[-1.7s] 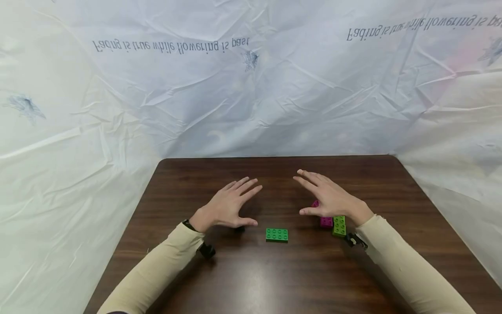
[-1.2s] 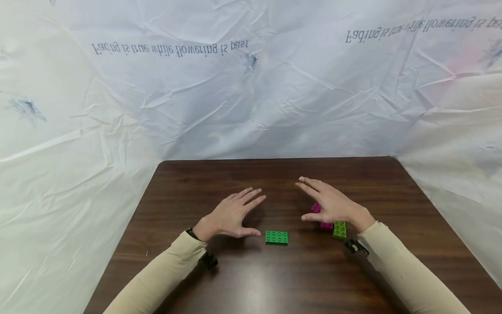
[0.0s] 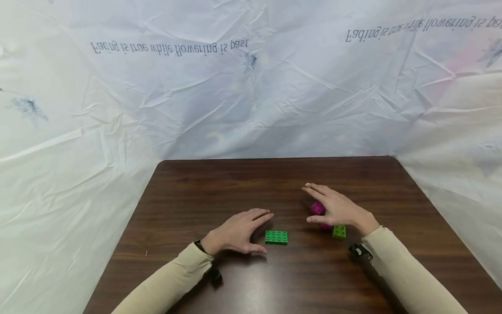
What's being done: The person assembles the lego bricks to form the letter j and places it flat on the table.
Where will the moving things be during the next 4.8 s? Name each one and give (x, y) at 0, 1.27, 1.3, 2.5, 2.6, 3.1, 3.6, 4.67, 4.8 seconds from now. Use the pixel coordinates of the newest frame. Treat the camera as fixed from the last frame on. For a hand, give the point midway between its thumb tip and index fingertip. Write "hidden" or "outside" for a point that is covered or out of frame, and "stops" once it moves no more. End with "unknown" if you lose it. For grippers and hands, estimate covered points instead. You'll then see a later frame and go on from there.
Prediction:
magenta square lego brick: (318, 208) (318, 208) (318, 208) (317, 208) (317, 208) (316, 208) (312, 208) (301, 210) (300, 212)
right hand: (308, 205) (313, 207) (314, 207) (315, 208) (315, 209) (314, 209) (310, 209) (300, 212) (298, 215)

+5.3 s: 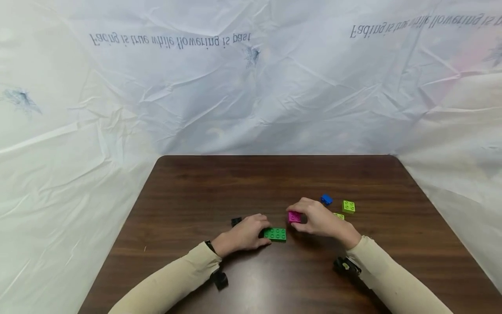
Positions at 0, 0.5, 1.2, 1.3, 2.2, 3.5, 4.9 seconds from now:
magenta square lego brick: (294, 217) (292, 222) (290, 225) (290, 225) (287, 231) stops
right hand: (292, 220) (289, 224) (286, 228) (286, 228) (283, 235) stops

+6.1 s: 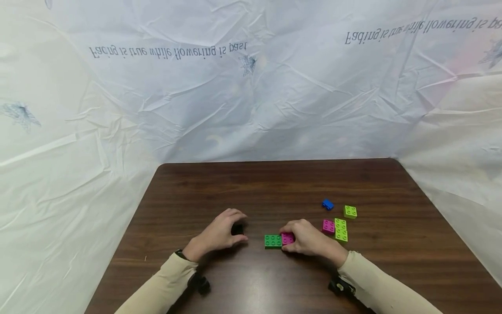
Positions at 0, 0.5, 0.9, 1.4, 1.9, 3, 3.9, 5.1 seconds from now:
black square lego brick: (238, 229) (236, 229) (236, 232) (237, 232) (239, 233) (250, 235) (258, 237) (264, 240)
left hand: (248, 230) (244, 232) (245, 236) (246, 235) (247, 236) (259, 236) (268, 240) (274, 243)

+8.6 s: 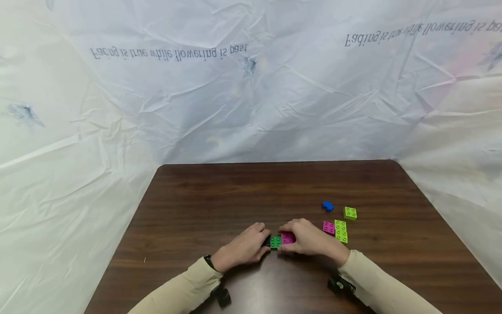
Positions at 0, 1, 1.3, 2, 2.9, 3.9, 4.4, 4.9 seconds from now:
right hand: (280, 243) (293, 219) (300, 214) (314, 202) (330, 194) (343, 202) (346, 209) (348, 215)

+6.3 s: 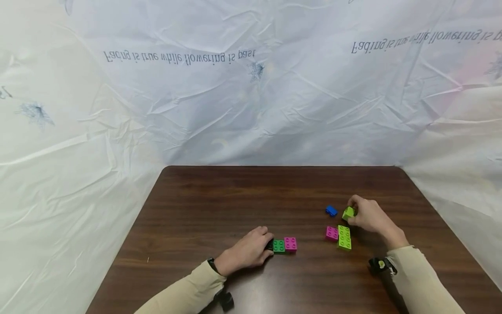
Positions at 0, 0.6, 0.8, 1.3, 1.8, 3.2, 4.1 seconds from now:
lime green square lego brick: (348, 214) (340, 209) (336, 208) (329, 208) (320, 209) (297, 222) (296, 231)
right hand: (351, 215) (341, 211) (337, 210) (330, 211) (319, 212) (296, 226) (293, 235)

